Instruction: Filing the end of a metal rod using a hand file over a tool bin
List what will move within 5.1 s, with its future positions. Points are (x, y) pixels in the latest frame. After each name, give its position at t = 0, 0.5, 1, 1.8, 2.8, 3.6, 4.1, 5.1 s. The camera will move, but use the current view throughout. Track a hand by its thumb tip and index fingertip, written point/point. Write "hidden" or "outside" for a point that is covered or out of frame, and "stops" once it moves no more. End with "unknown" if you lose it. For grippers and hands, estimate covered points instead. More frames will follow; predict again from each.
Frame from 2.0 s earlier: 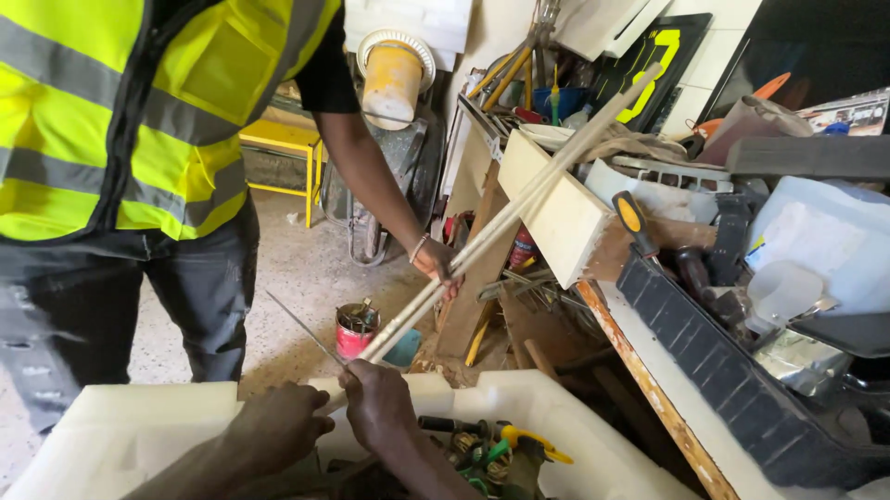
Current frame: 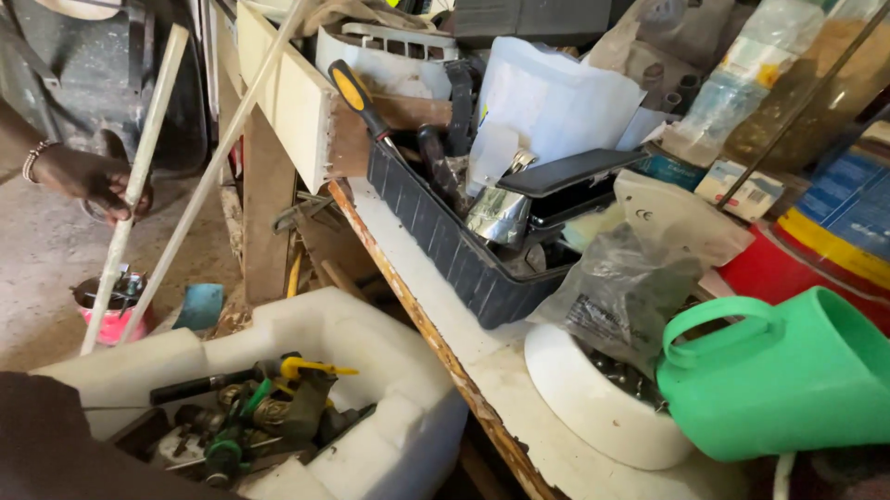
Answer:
thin metal hacksaw blade: hidden hidden (108, 414) outside (20, 376) outside outside (24, 420)
short white pipe piece: hidden hidden hidden outside (18, 411) (13, 417) (40, 409) (37, 418)

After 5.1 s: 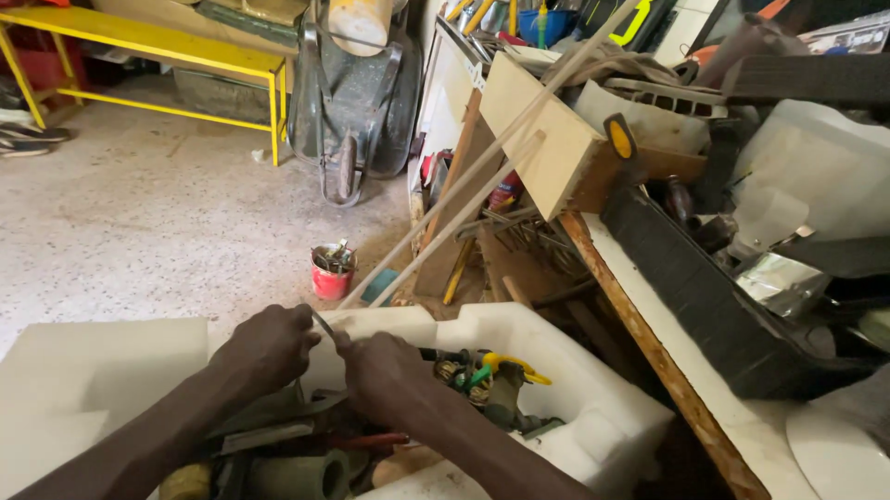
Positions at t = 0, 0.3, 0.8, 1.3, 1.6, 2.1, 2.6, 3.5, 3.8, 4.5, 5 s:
thin metal hacksaw blade: (327, 328) (317, 325) (323, 330) (322, 325) (325, 334) (331, 331) (332, 329) (320, 328) (314, 324) (333, 311) (356, 281)
short white pipe piece: (321, 331) (314, 333) (319, 332) (318, 332) (314, 338) (320, 331) (317, 337) (311, 339) (308, 329) (305, 297) (330, 301)
left hand: (306, 353)/(306, 336) (303, 348)/(301, 345) (312, 342)/(307, 353) (305, 347)/(298, 357) (305, 348)/(310, 336) (300, 351)/(301, 350) (311, 350)/(308, 337) (300, 354)/(301, 342) (290, 355)/(292, 345) (292, 310)/(293, 297) (312, 313)/(319, 296)
right hand: (360, 373)/(334, 331) (345, 370)/(325, 343) (359, 369)/(331, 331) (356, 360)/(334, 325) (363, 372)/(336, 339) (354, 373)/(342, 351) (354, 365)/(343, 347) (343, 362)/(329, 341) (342, 359)/(331, 339) (351, 343)/(355, 326) (359, 300)/(362, 275)

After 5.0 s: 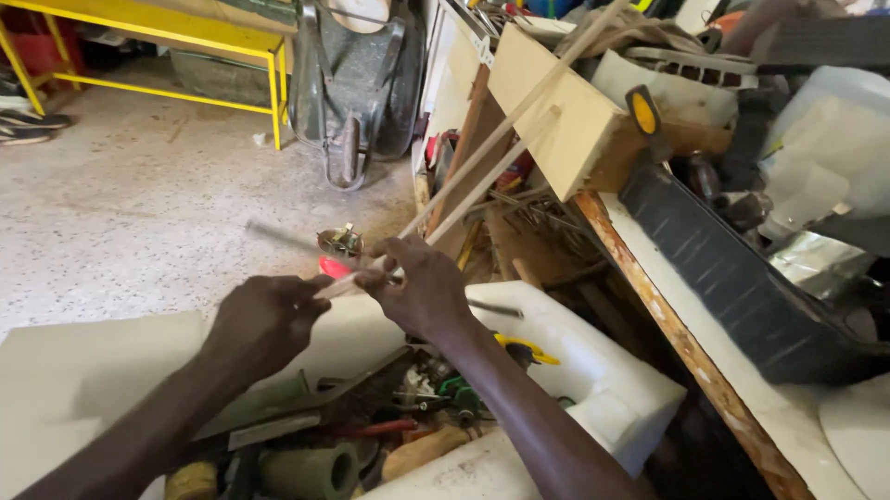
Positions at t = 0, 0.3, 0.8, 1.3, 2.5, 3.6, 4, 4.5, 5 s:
thin metal hacksaw blade: (364, 265) (374, 294) (357, 295) (354, 298) (341, 304) (319, 300) (340, 310) stops
short white pipe piece: (338, 286) (345, 296) (351, 306) (351, 308) (330, 316) (321, 314) (331, 317) stops
left hand: (320, 299)/(326, 281) (334, 303)/(336, 292) (343, 309)/(345, 301) (338, 317)/(342, 314) (321, 325)/(319, 328) (317, 346)/(322, 346) (326, 335)/(318, 334) (318, 336)/(310, 337) (314, 338)/(308, 338)
right hand: (368, 284)/(371, 259) (357, 308)/(376, 286) (372, 310)/(374, 296) (380, 313)/(371, 299) (365, 317)/(358, 313) (350, 336)/(334, 326) (372, 342)/(360, 338) (372, 358)/(353, 339) (367, 362)/(368, 363)

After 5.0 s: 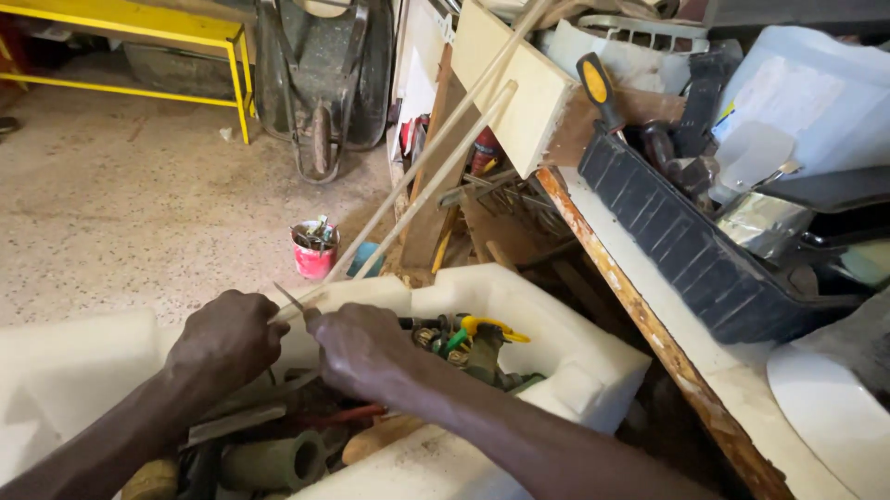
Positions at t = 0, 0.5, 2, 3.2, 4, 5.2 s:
thin metal hacksaw blade: (295, 301) (314, 319) (295, 300) (300, 301) (311, 293) (279, 300)
short white pipe piece: (289, 312) (288, 306) (291, 307) (297, 309) (244, 264) (281, 306)
left hand: (276, 329)/(271, 330) (276, 326)/(269, 327) (276, 320)/(280, 326) (284, 321)/(286, 323) (228, 279)/(232, 278) (268, 304)/(271, 294)
right hand: (329, 349)/(332, 350) (359, 359)/(327, 325) (317, 326)/(306, 324) (325, 337)/(325, 334) (350, 337)/(324, 301) (301, 306)/(315, 304)

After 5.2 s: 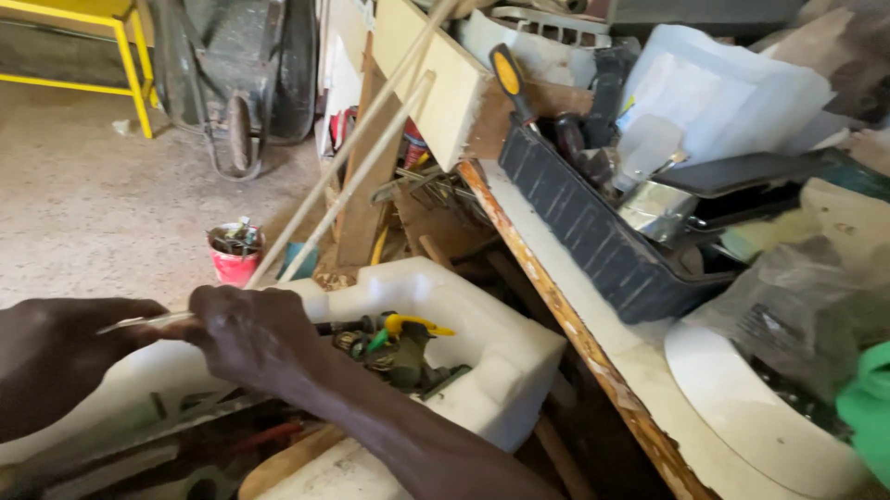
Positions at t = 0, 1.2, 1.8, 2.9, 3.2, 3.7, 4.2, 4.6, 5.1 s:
thin metal hacksaw blade: (160, 319) (190, 316) (195, 319) (217, 303) (182, 316) (176, 318) (171, 325) (189, 320) (403, 371)
short white pipe piece: (167, 325) (183, 321) (160, 323) (175, 326) (164, 327) (176, 327) (166, 325) (186, 364) (188, 333)
left hand: (151, 324)/(158, 311) (158, 328)/(155, 346) (140, 338)/(153, 309) (160, 347)/(161, 323) (155, 343)/(161, 342) (155, 345)/(158, 338) (143, 337)/(122, 370) (171, 373)/(141, 395) (164, 349)/(154, 369)
right hand: (190, 324)/(208, 320) (194, 316)/(232, 321) (201, 313)/(225, 286) (249, 327)/(246, 321) (210, 344)/(188, 316) (231, 362)/(198, 324) (232, 356)/(198, 331) (227, 357)/(203, 329) (361, 349)/(346, 313)

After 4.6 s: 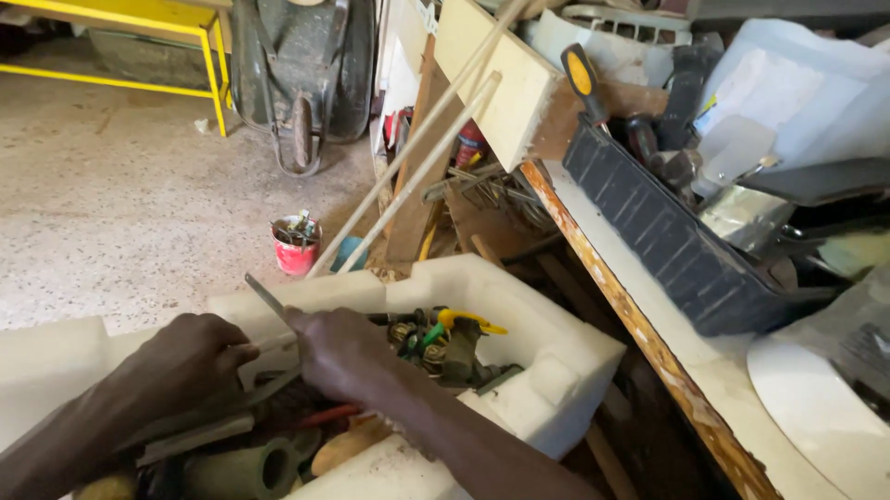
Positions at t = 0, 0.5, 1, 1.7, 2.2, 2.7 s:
thin metal hacksaw blade: (275, 304) (466, 369) (472, 188) (169, 178) (128, 229) (136, 238)
short white pipe piece: (267, 344) (271, 316) (265, 296) (91, 149) (88, 210) (131, 232)
long white pipe: (417, 133) (417, 133) (417, 133) (144, 73) outside outside
medium-length white pipe: (419, 174) (419, 174) (419, 174) (207, 168) (11, 189) outside
left hand: (254, 352)/(229, 369) (252, 329)/(242, 346) (244, 315)/(250, 303) (179, 214)/(83, 147) (119, 299)/(115, 255) (103, 289)/(95, 280)
right hand: (306, 341)/(286, 314) (427, 344)/(412, 309) (492, 220)/(484, 215) (239, 201)/(242, 215) (145, 245)/(157, 246) (176, 238)/(158, 263)

